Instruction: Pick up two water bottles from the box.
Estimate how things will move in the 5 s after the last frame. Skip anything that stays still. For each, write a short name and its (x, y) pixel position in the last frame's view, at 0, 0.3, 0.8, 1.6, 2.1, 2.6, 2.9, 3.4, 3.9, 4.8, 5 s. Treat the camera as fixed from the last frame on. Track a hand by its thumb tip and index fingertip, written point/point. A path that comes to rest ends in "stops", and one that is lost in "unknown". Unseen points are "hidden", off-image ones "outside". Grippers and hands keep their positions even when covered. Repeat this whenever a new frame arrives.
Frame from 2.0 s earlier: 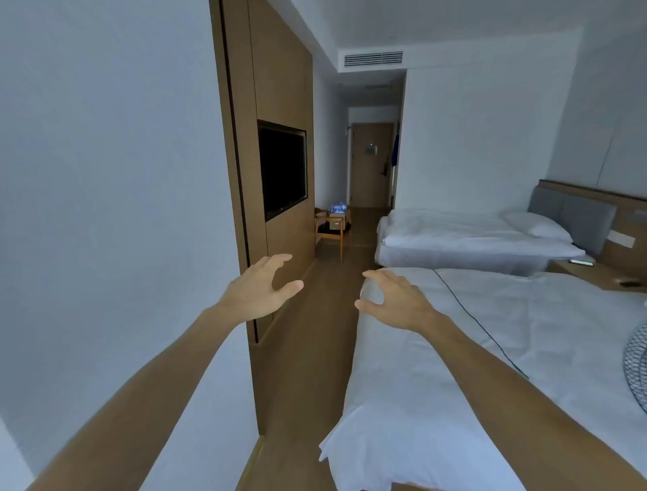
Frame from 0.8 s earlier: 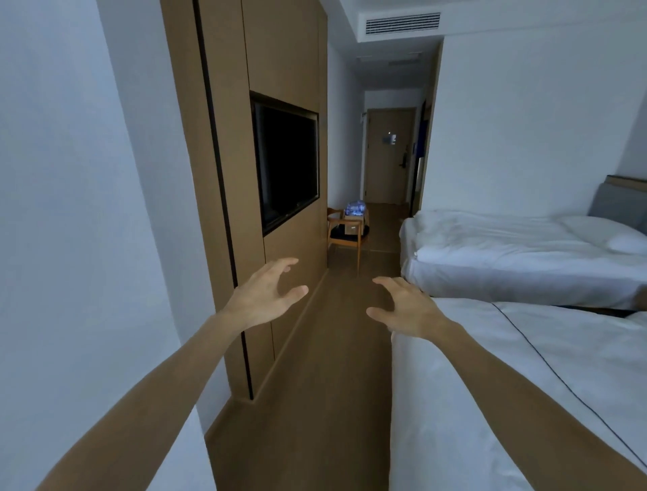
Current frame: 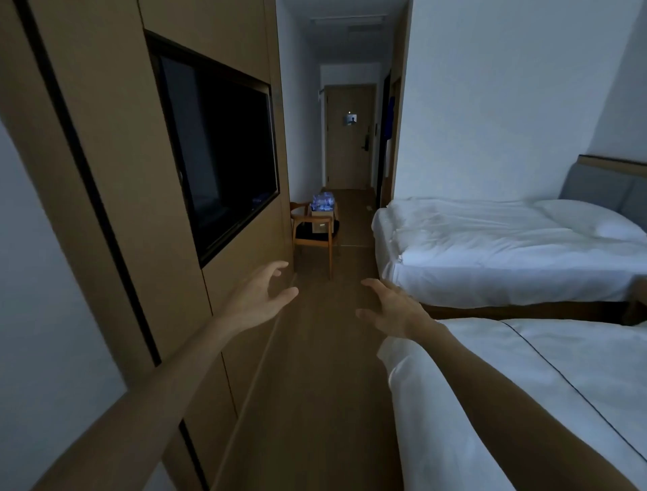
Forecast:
left hand: (298, 286)/(289, 260) (302, 246)/(296, 228) (310, 213)/(306, 205) (329, 187)/(327, 181) (334, 179)/(331, 175) (333, 172)/(332, 169) (332, 175)/(331, 173) (330, 174)/(328, 173) (321, 186)/(320, 185) (315, 199)/(315, 201) (316, 196)/(317, 197)
right hand: (355, 310)/(363, 279) (349, 263)/(354, 242) (343, 230)/(347, 216) (349, 200)/(354, 191) (353, 190)/(356, 184) (350, 181)/(352, 175) (349, 181)/(351, 177) (343, 177)/(343, 177) (336, 186)/(334, 185) (317, 193)/(314, 195) (315, 195)/(313, 197)

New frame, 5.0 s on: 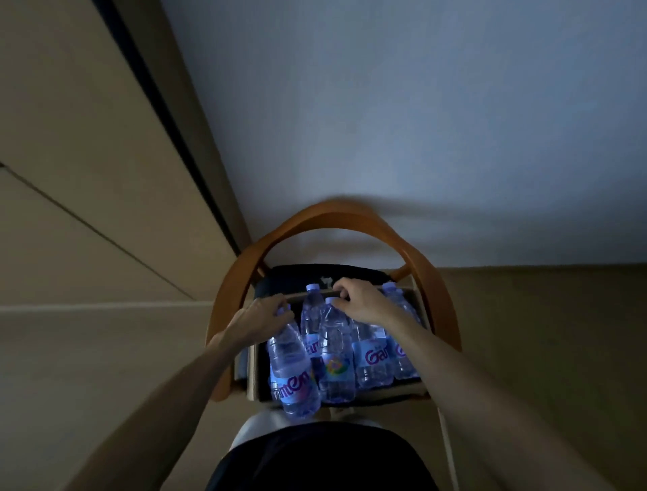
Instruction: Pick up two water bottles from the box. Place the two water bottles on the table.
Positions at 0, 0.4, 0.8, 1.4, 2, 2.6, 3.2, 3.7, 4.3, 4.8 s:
water bottle with purple lettering: (291, 366) (288, 382) (269, 377) outside hidden hidden hidden hidden hidden hidden
water bottle with colorful picture label: (336, 352) (333, 355) (322, 365) (54, 344) outside hidden hidden hidden hidden hidden
left hand: (289, 313)/(280, 318) (282, 333)/(274, 334) (249, 339)/(244, 347) outside unknown
right hand: (331, 299)/(335, 293) (313, 309)/(328, 303) (304, 317)/(320, 316) outside/(28, 258) unknown

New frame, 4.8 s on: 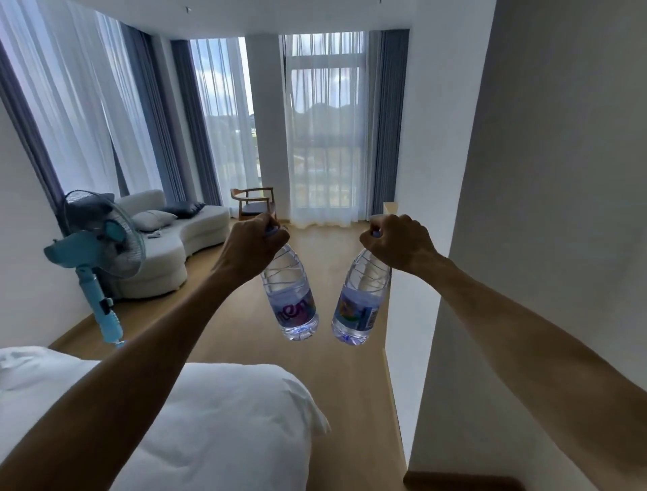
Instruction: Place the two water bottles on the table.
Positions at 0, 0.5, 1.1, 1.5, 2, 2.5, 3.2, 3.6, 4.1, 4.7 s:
water bottle with purple lettering: (289, 290) (291, 237) (302, 209) (309, 193) (316, 183) (324, 174) (352, 166) (378, 167) (401, 172) (418, 175)
water bottle with colorful picture label: (361, 294) (340, 238) (340, 209) (337, 194) (340, 184) (346, 175) (366, 168) (387, 169) (408, 171) (420, 173)
left hand: (283, 229)/(278, 236) (289, 190)/(284, 196) (302, 172)/(299, 177) (308, 164)/(306, 168) (317, 159)/(315, 162) (324, 153)/(322, 156) (354, 154)/(352, 156) (382, 159)/(380, 161) (409, 171)/(407, 172) (427, 181)/(427, 182)
right hand: (365, 233)/(376, 242) (341, 194)/(347, 200) (341, 175)/(346, 180) (337, 166)/(341, 170) (341, 162)/(344, 165) (347, 157)/(350, 159) (374, 160)/(375, 161) (401, 165)/(401, 166) (423, 174)/(423, 176) (431, 184)/(434, 185)

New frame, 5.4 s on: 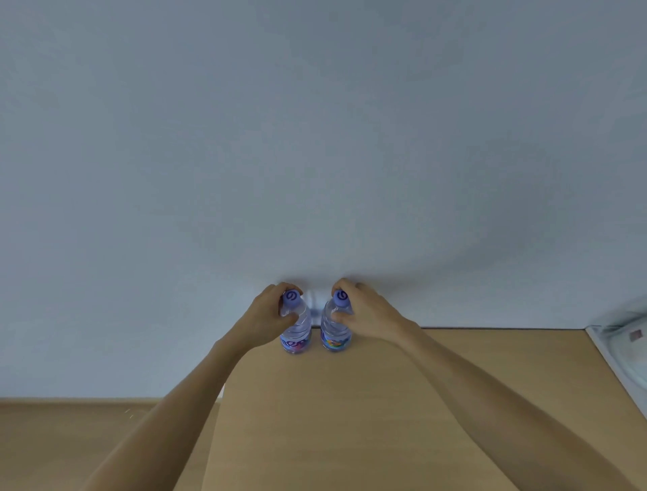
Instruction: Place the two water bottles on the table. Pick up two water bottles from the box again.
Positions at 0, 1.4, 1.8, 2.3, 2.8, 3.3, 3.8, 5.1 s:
water bottle with purple lettering: (295, 325) outside hidden hidden hidden hidden hidden hidden
water bottle with colorful picture label: (337, 323) (513, 476) hidden hidden hidden hidden hidden hidden
left hand: (294, 314)/(298, 295) outside unknown
right hand: (336, 315)/(336, 297) outside unknown

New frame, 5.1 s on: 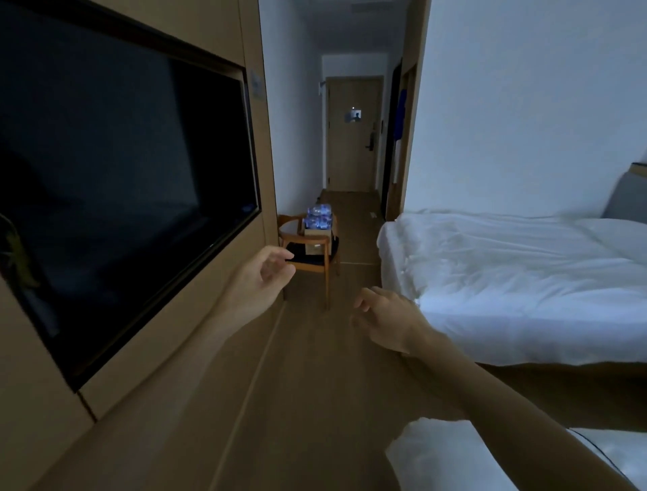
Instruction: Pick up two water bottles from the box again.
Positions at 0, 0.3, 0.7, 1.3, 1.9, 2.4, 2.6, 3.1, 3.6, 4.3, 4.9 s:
left hand: (292, 267)/(295, 259) (289, 224)/(291, 218) (299, 199)/(301, 195) (320, 177)/(321, 175) (327, 169)/(328, 168) (334, 171)/(334, 170) (335, 170)/(334, 168) (318, 179)/(316, 179) (304, 195)/(305, 195) (310, 209)/(307, 212) (313, 209)/(312, 215)
right hand: (352, 316)/(354, 307) (333, 263)/(334, 258) (334, 232)/(337, 228) (344, 198)/(347, 198) (347, 186)/(349, 185) (349, 184)/(351, 183) (348, 177)/(349, 180) (333, 186)/(334, 186) (318, 194)/(319, 194) (309, 205)/(308, 208) (310, 209)/(311, 209)

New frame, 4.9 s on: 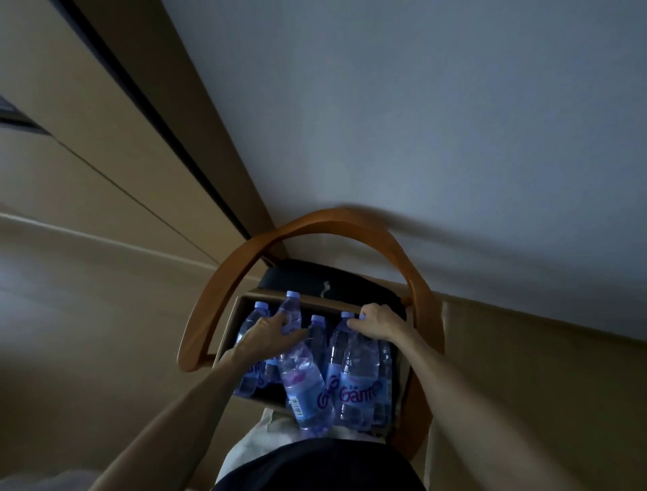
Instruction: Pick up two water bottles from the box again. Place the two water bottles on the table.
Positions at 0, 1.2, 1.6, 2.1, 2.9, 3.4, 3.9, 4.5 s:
Ganten water bottle with blue label: (303, 383) outside outside outside outside outside outside outside
Ganten water bottle with blue label: (359, 377) (2, 341) outside outside outside outside outside outside
left hand: (305, 332)/(288, 328) outside outside unknown
right hand: (349, 323)/(365, 329) outside outside outside outside outside outside outside

